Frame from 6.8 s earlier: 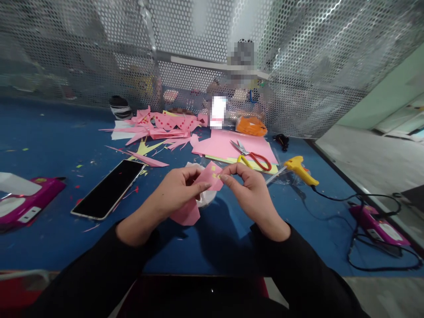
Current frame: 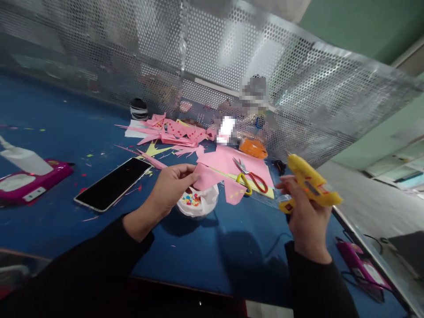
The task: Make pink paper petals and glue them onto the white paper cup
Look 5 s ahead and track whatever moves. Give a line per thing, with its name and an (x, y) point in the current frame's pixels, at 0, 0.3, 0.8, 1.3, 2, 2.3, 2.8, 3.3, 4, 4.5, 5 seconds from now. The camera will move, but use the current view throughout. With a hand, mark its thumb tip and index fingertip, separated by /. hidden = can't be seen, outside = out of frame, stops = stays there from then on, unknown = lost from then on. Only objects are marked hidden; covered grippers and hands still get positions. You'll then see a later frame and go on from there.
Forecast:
pink paper cutout with yellow dots: (219, 179) (206, 181) (212, 179) (214, 178) (214, 179) (214, 179) (215, 178) (215, 178) (211, 180) (216, 176) (214, 170)
yellow hot glue gun: (310, 184) (236, 201) (228, 207) (227, 206) (228, 205) (228, 205) (228, 205) (228, 204) (239, 202) (292, 173) (291, 192)
left hand: (206, 175)/(204, 173) (208, 177)/(208, 176) (207, 175)/(209, 179) (209, 175)/(209, 179) (212, 176)/(211, 180) (214, 176)/(211, 179) (216, 179)/(210, 180) (210, 175)/(210, 179) (208, 177)/(208, 178) (203, 171)/(199, 169) (200, 167)/(196, 166)
right hand: (288, 180)/(284, 180) (218, 206)/(221, 200) (211, 206)/(224, 208) (213, 206)/(225, 209) (213, 206)/(226, 210) (213, 206)/(227, 210) (214, 205)/(227, 209) (213, 205)/(227, 212) (222, 202)/(231, 203) (283, 179)/(281, 178) (292, 198)/(290, 202)

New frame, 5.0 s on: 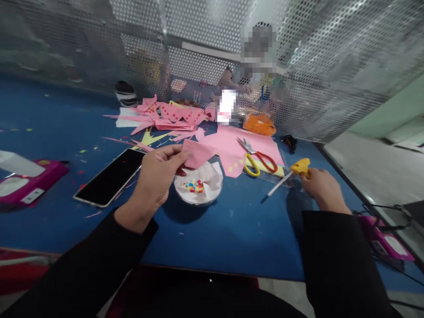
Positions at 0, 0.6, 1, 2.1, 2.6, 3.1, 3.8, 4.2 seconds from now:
pink paper cutout with yellow dots: (212, 153) (199, 141) (199, 143) (199, 143) (204, 157) (214, 176) (217, 177) (217, 180)
small yellow bead: hidden hidden hidden hidden (212, 183) (217, 170) stops
left hand: (195, 151)/(192, 151) (177, 143)/(177, 143) (174, 141)/(177, 145) (176, 142)/(180, 144) (200, 156)/(197, 154) (211, 167)/(213, 165) (211, 172)/(205, 162) (215, 172)/(213, 172)
right hand: (302, 175)/(300, 179) (269, 166)/(267, 161) (199, 187)/(201, 192) (202, 183)/(198, 186) (217, 183)/(215, 190) (224, 171)/(220, 174) stops

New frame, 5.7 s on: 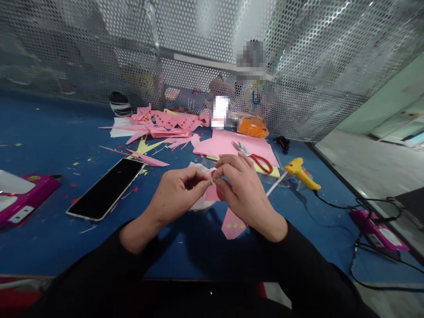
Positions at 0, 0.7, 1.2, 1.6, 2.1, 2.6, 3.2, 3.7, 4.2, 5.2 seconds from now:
pink paper cutout with yellow dots: (220, 196) (221, 201) (220, 191) (218, 190) (219, 183) (218, 183) (215, 189) stops
left hand: (211, 182)/(210, 188) (211, 182)/(209, 190) (213, 178)/(213, 182) (213, 178)/(214, 183) (209, 175)/(209, 178) (213, 173)/(200, 170) (213, 173)/(213, 176) (212, 174)/(214, 177) (214, 175)/(214, 179) (213, 172)/(211, 178)
right hand: (220, 176)/(214, 180) (220, 177)/(212, 183) (220, 172)/(215, 174) (219, 174)/(216, 178) (223, 172)/(224, 178) (221, 174)/(222, 179) (219, 176)/(219, 182) (216, 174)/(216, 179) (215, 174)/(216, 179) (217, 172)/(218, 171)

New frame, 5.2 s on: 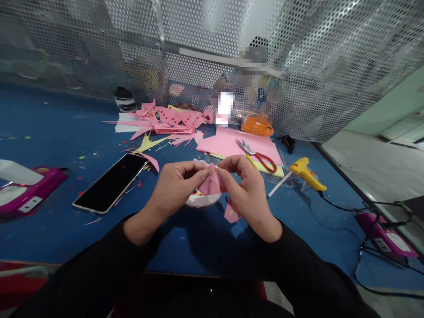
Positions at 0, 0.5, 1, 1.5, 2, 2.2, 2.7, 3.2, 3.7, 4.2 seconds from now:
pink paper cutout with yellow dots: (217, 186) (214, 184) (213, 187) (214, 187) (215, 188) (215, 188) (219, 180) (225, 170) (224, 169) (207, 162)
yellow hot glue gun: (305, 172) (305, 172) (305, 172) (305, 172) (305, 172) (305, 172) (305, 172) (305, 167) (306, 167) (253, 198)
left hand: (216, 170)/(214, 175) (212, 161)/(210, 178) (209, 162)/(208, 178) (211, 166)/(209, 179) (209, 165)/(208, 179) (212, 165)/(207, 178) (218, 175)/(211, 183) (211, 167)/(202, 173) (212, 167)/(206, 165) (209, 165)/(205, 169)
right hand: (220, 169)/(221, 169) (218, 174)/(217, 169) (216, 176)/(215, 171) (217, 177)/(216, 172) (217, 177)/(216, 172) (216, 177)/(215, 172) (221, 171)/(222, 165) (302, 169)/(313, 175) (309, 150)/(305, 155) (235, 201)/(234, 190)

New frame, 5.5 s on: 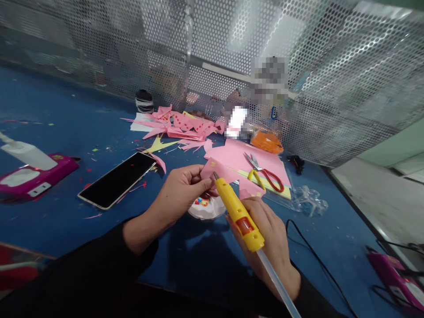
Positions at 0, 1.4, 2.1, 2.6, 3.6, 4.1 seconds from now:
pink paper cutout with yellow dots: (231, 174) (232, 176) (231, 176) (231, 175) (228, 175) (225, 165)
yellow hot glue gun: (238, 213) (241, 212) (241, 212) (240, 213) (287, 193) (312, 188)
small yellow bead: (213, 164) (214, 165) (213, 166) (212, 165) (211, 161) (203, 153)
left hand: (223, 178)/(216, 183) (223, 181)/(218, 182) (223, 180)/(217, 182) (225, 178)/(217, 180) (222, 179)/(213, 176) (214, 170)/(205, 168)
right hand: (235, 215)/(234, 214) (239, 214)/(239, 219) (240, 213)/(240, 218) (238, 213)/(240, 218) (267, 198)/(259, 196) (310, 195)/(310, 194)

